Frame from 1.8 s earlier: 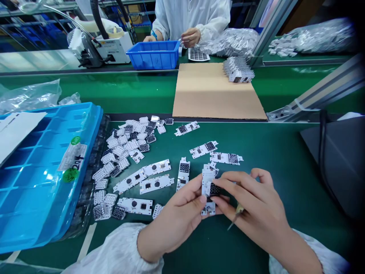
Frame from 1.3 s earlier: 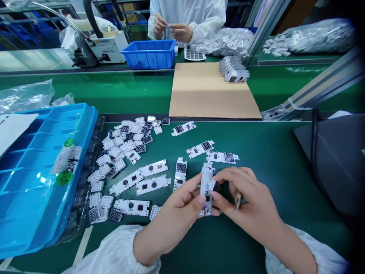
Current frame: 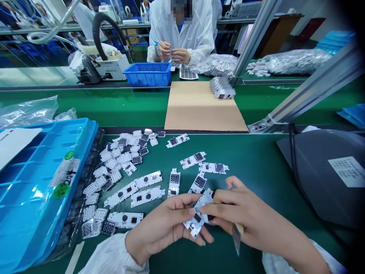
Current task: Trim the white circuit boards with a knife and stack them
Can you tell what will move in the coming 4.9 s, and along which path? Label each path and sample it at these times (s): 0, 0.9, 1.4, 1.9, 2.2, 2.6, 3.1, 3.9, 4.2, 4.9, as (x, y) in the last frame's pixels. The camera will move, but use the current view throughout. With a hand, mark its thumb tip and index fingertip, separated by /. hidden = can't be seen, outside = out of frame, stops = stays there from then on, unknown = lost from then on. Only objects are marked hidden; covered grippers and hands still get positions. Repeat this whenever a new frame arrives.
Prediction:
small knife with yellowish handle: (238, 234) (227, 222) (227, 229) (222, 223) (233, 193) (209, 201) (207, 199) (210, 209) (230, 178) (231, 172)
long white circuit board: (198, 214) (202, 204) (202, 203) (195, 209) (188, 206) (191, 211) (192, 216) (194, 225) (187, 207) (196, 222)
small black-faced display module: (210, 214) (206, 198) (205, 199) (191, 203) (183, 198) (188, 203) (191, 204) (195, 212) (187, 198) (206, 208)
left hand: (199, 208)/(212, 198) (207, 217)/(206, 186) (208, 217)/(211, 186) (196, 201)/(199, 200) (187, 193)/(193, 194) (191, 198)/(196, 204) (195, 200)/(196, 210) (202, 208)/(197, 217) (194, 196)/(193, 204) (179, 191)/(180, 178)
right hand: (215, 212)/(200, 214) (214, 195)/(205, 192) (214, 198)/(207, 199) (202, 207)/(198, 187) (213, 189)/(212, 170) (214, 192)/(210, 198) (215, 193)/(210, 197) (218, 201)/(213, 212) (234, 181)/(227, 183) (224, 169)/(221, 163)

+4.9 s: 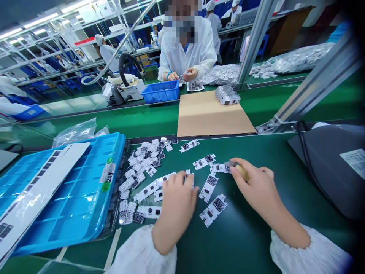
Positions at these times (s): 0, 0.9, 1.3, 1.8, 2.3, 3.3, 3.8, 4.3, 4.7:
small knife with yellowish handle: (240, 170) (216, 171) (204, 171) (232, 195) (228, 201) (233, 194) (229, 203) (224, 210) (225, 213)
long white circuit board: (167, 180) (161, 175) (167, 179) (201, 194) (199, 193) (208, 194) (201, 191) (210, 192) (209, 193)
small black-faced display module: hidden (167, 148) (189, 176) (209, 193) (210, 188) (220, 179) (215, 186) (211, 190) (210, 192)
left hand: (193, 188)/(194, 177) (151, 164)/(156, 166) (163, 168)/(171, 171) (205, 188)/(207, 187) (203, 188)/(206, 184) (211, 200)/(210, 189) (200, 184)/(203, 186) (205, 200)/(208, 181) (207, 198)/(214, 183)
right hand: (232, 167)/(230, 163) (166, 151)/(170, 148) (184, 174)/(184, 167) (210, 191)/(212, 182) (210, 190)/(210, 184) (219, 185)/(219, 177) (213, 190)/(216, 183) (214, 192)/(212, 185) (215, 191)/(210, 186)

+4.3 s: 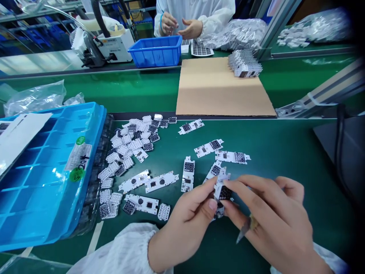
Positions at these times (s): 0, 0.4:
left hand: (214, 202)/(218, 177) (219, 202)/(231, 183)

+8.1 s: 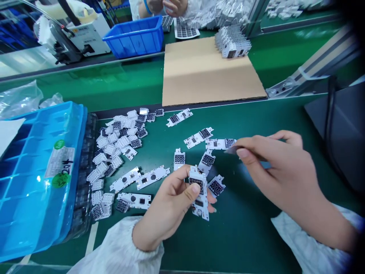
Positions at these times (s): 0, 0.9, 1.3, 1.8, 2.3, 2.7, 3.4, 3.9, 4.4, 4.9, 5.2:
small knife with yellowish handle: (238, 148) (255, 142) (174, 175) (216, 214) (245, 193) (238, 208) (236, 212) (229, 211) (243, 222) (257, 224) (250, 225)
long white circuit board: (198, 193) (241, 174) (240, 166) stops
long white circuit board: (153, 177) (150, 179) (118, 153) (141, 182) (201, 186) (188, 180) (193, 180) (188, 178) (210, 184) (209, 185) (208, 187)
small black-faced display module: (196, 185) (244, 162) stops
small black-faced display module: hidden (168, 212) (168, 212) (193, 217) (213, 182) (207, 182) (212, 186) (210, 186) (215, 184) (220, 184) (218, 186)
left hand: (204, 182)/(207, 180) (156, 180)/(155, 170) (131, 160)/(132, 155) (153, 163)/(162, 164) (210, 179)/(212, 172) (203, 176)/(204, 167) (207, 181)/(208, 167) (206, 176)/(202, 168) (217, 193)/(233, 184) (217, 200)/(233, 169) (218, 203)/(233, 188)
right hand: (242, 150)/(237, 152) (237, 151)/(241, 140) (168, 188)/(168, 176) (190, 233)/(181, 207) (220, 179)/(206, 174) (213, 181)/(208, 175) (215, 183)/(208, 176) (210, 185)/(210, 181) (222, 181)/(215, 174) (226, 185)/(220, 178) (223, 185)/(215, 179)

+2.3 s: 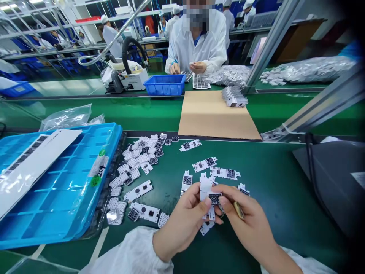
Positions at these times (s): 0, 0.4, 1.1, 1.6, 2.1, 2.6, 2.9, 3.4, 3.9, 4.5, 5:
small knife with yellowish handle: (238, 209) (233, 221) (231, 225) (227, 225) (236, 230) (245, 232) (240, 232) (239, 211) (235, 192) (230, 195) (229, 200)
long white circuit board: (207, 196) (198, 191) (201, 193) (198, 192) (213, 196) (213, 195) (211, 198) (209, 203) (206, 201) (202, 201) (205, 201)
small black-faced display module: (215, 199) (211, 198) (214, 203) (213, 203) (217, 200) (221, 201) (219, 203) (203, 200) (204, 201) (200, 197) (203, 199)
left hand: (213, 195)/(215, 191) (208, 193)/(209, 186) (211, 198)/(212, 188) (211, 194)/(208, 188) (218, 207)/(230, 203) (218, 212)/(229, 188) (218, 215)/(229, 205) (210, 198)/(215, 198) (212, 198)/(214, 202) (207, 191)/(209, 197) (211, 194)/(211, 200)
right hand: (220, 196)/(210, 192) (215, 198)/(212, 193) (217, 201)/(212, 195) (213, 202)/(213, 199) (222, 199)/(217, 192) (225, 202)/(221, 195) (222, 202)/(217, 196) (214, 209)/(216, 174) (223, 188)/(218, 174) (226, 184)/(213, 183) (229, 191)/(225, 195)

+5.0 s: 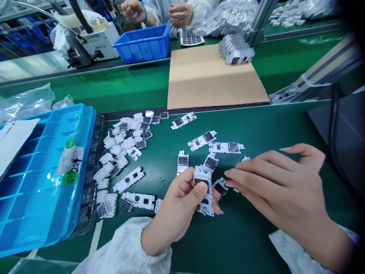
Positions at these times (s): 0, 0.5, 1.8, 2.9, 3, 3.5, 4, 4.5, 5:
small knife with yellowish handle: (235, 183) (259, 177) (249, 177) (167, 200) (159, 209) (235, 189) (250, 191) (242, 206) (252, 194)
long white circuit board: (204, 191) (206, 205) (203, 185) (238, 155) stops
long white circuit board: (138, 200) (138, 200) (138, 200) (140, 203) (134, 203) (135, 178) (205, 180) (198, 181) (197, 178)
small black-faced display module: (201, 183) (206, 192) (203, 183) (241, 152) (241, 152) (241, 152) (241, 152) (241, 152) hidden
small black-faced display module: (159, 205) (159, 205) (159, 205) (159, 205) (157, 210) (213, 191) (216, 177) (214, 180) (223, 173)
left hand: (211, 179)/(211, 184) (217, 188)/(220, 195) (214, 184)/(212, 178) (140, 204)/(149, 196) (135, 204)/(144, 195) (125, 164)/(140, 155) (215, 178)/(216, 166) (213, 177)/(212, 168) (206, 174)/(205, 173)
right hand: (234, 172)/(230, 177) (245, 177)/(237, 188) (224, 183)/(223, 170) (160, 202)/(163, 193) (151, 214)/(156, 203) (217, 195)/(199, 180) (226, 175)/(208, 171) (229, 180)/(209, 177) (221, 178)/(219, 168)

